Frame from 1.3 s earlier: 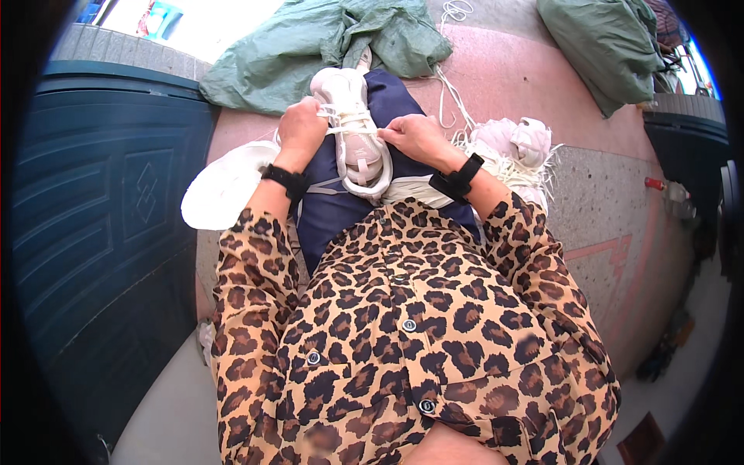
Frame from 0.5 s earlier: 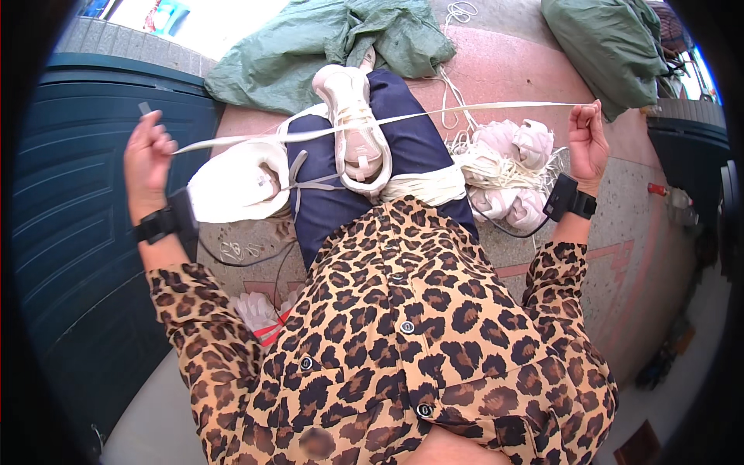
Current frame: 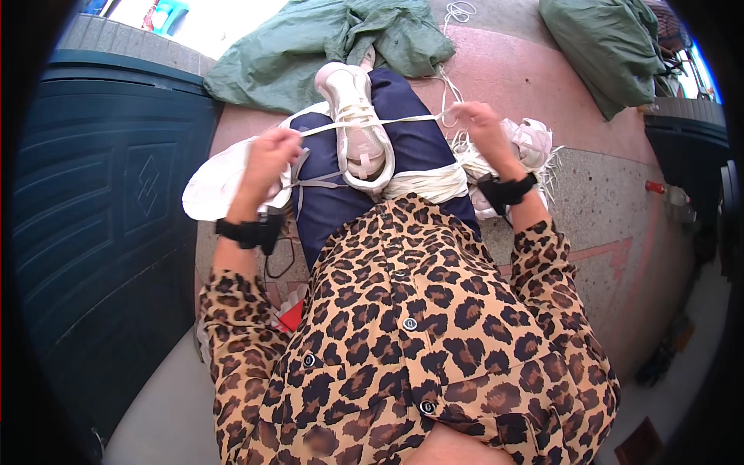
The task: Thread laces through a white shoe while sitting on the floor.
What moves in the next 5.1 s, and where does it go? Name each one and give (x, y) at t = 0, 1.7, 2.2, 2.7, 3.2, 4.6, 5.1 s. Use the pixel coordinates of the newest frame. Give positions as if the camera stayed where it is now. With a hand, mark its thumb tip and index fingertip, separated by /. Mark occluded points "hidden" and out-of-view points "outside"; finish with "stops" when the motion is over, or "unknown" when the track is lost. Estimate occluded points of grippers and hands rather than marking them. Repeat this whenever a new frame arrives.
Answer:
left hand: (291, 139)/(296, 139) (338, 122)/(334, 123) (329, 126)/(329, 130) (323, 125)/(323, 119) (337, 112)/(339, 102) (330, 149)/(326, 149) (335, 140)/(333, 146)
right hand: (462, 113)/(456, 109) (387, 126)/(386, 124) (551, 16)/(529, 12) (355, 137)/(349, 144) outside/(443, 8) (388, 125)/(388, 125) (385, 124)/(381, 118)

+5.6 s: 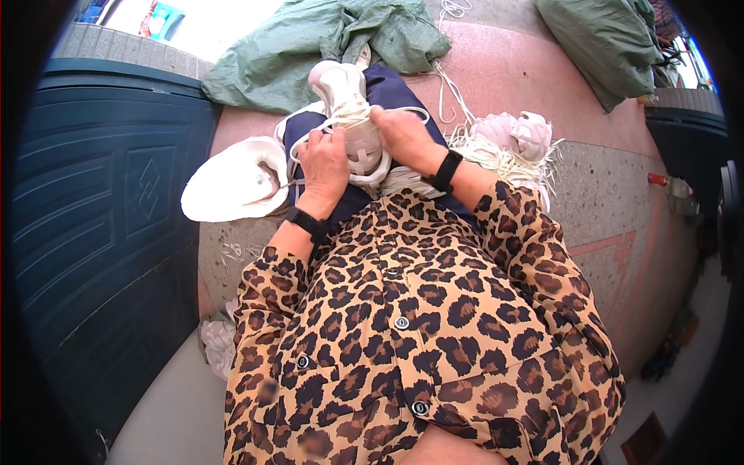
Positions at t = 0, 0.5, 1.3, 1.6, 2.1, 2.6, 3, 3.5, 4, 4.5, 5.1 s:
white and pink shoe upper: (234, 179) (234, 179) (241, 184) (237, 173) (208, 135) (227, 142) (258, 111) (318, 92) (363, 97) (354, 119) (371, 113)
left hand: (340, 146)/(338, 138) (348, 128)/(345, 130) (198, 211)/(188, 203) (184, 195)/(179, 180) (241, 94)/(234, 66) (197, 140)/(195, 138) (223, 179)/(228, 174) (206, 155)/(206, 153) (347, 179)/(345, 157) (341, 190)/(349, 177) (361, 188)/(357, 161)
right hand: (380, 127)/(380, 121) (376, 123)/(377, 122) (424, 181)/(423, 178) (429, 180)/(430, 175) (284, 184)/(292, 155) (274, 166)/(280, 152) (259, 172)/(263, 169) (302, 150)/(306, 161) (408, 73)/(402, 89) (410, 149)/(414, 153) (462, 179)/(473, 148)

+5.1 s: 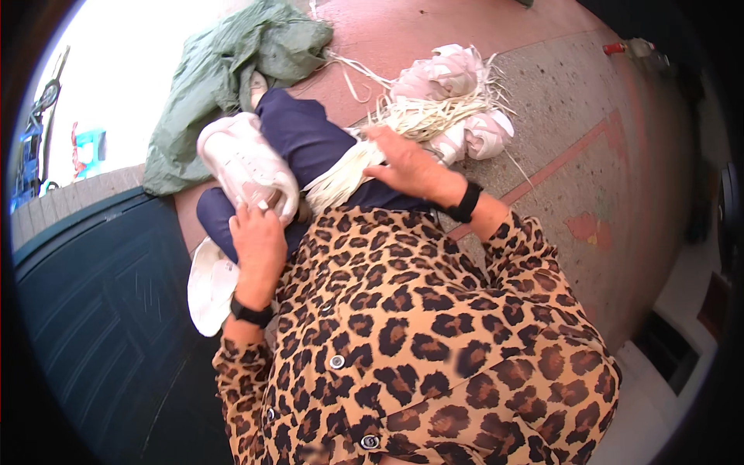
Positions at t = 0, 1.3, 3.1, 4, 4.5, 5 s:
white and pink shoe upper: (249, 166) (219, 199) stops
left hand: (287, 225)/(272, 204) (212, 266)/(210, 260) (189, 349)/(186, 346) (197, 355)/(202, 363) (199, 360)/(198, 357) (190, 364)/(192, 364)
right hand: (368, 170)/(361, 135) (448, 115)/(458, 112) (433, 117)/(442, 119) (414, 129)/(415, 131) (411, 118)/(414, 126) (422, 128)/(425, 131)

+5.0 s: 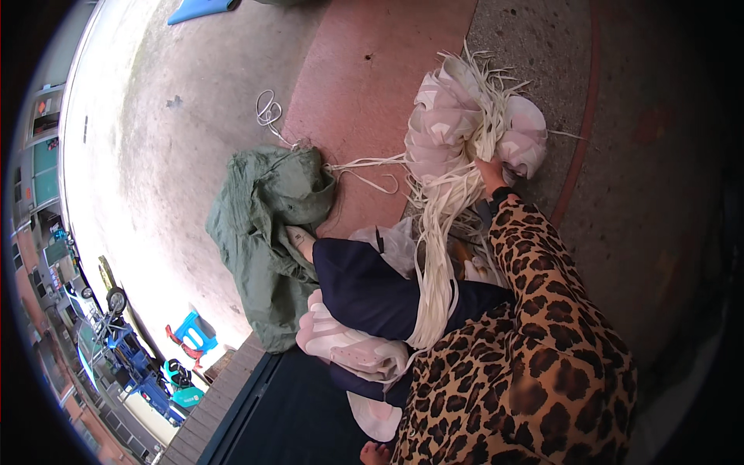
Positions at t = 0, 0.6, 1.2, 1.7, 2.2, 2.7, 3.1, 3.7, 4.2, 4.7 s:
white and pink shoe upper: (349, 343) (349, 343) (349, 343) (349, 343) (349, 343) (349, 343) (349, 343) (349, 343) (349, 343) (338, 326)
bundle of white laces: (451, 192) (469, 193) (514, 280) (586, 269) (396, 382) (425, 255) (359, 282) (490, 207) (475, 209) (475, 209)
left hand: (376, 444)/(377, 443) (280, 386)/(279, 380) (412, 242)/(410, 230) (524, 329)/(522, 308) (305, 367)/(306, 361) (364, 349)/(363, 346) (331, 454)/(310, 429) (414, 307)/(413, 296) (410, 348)/(397, 321) (390, 362)/(388, 348)
right hand: (476, 157)/(480, 155) (507, 155)/(500, 156) (567, 206)/(552, 211) (701, 110)/(694, 142) unknown

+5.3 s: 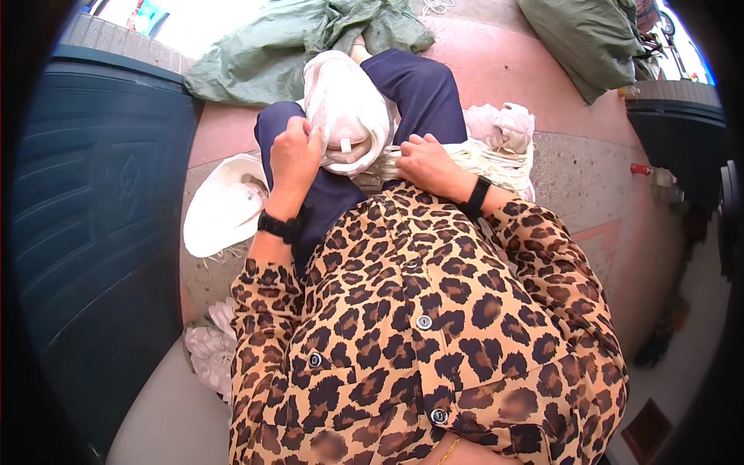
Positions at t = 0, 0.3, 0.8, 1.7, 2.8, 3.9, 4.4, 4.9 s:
white and pink shoe upper: (346, 112) (348, 112) (356, 113) (362, 102) (364, 120) (371, 126) stops
white shoelace: hidden (398, 147) (400, 150) (410, 110) (357, 104) (349, 94) (370, 98) (432, 70)
left hand: (317, 130)/(309, 131) (312, 115)/(301, 113) (340, 131)/(325, 131) (364, 140)/(365, 132) (351, 104)/(342, 103) (350, 98)/(348, 90) (104, 144)/(107, 154) (60, 198)/(60, 187)
right hand: (404, 175)/(410, 171) (407, 167)/(408, 167) (410, 169)/(410, 166) (411, 119)/(408, 108) (367, 100)/(362, 105) (365, 102)/(358, 93) (463, 122)/(457, 117) (668, 124)/(670, 119)

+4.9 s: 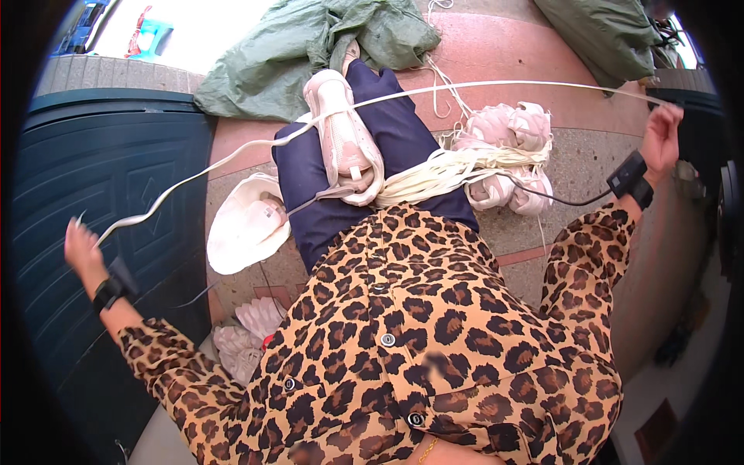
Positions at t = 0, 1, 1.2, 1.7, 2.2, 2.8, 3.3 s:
white and pink shoe upper: (344, 137) (346, 140) (341, 137) (342, 137) (343, 136) (330, 107) (335, 139)
white shoelace: (337, 113) (343, 113) (337, 112) (336, 114) (339, 112) (365, 86) (356, 94)
left hand: (81, 227)/(79, 218) (339, 109)/(344, 110) (326, 112)/(327, 112) (317, 121)/(314, 127) (323, 116)/(317, 120) (333, 131)/(323, 121) (327, 123)/(329, 115)
right hand: (673, 114)/(675, 108) (351, 109)/(352, 110) (351, 115)/(358, 116) (359, 120)/(360, 117) (359, 120)/(357, 115) (328, 150)/(323, 145) (335, 126)/(338, 125)

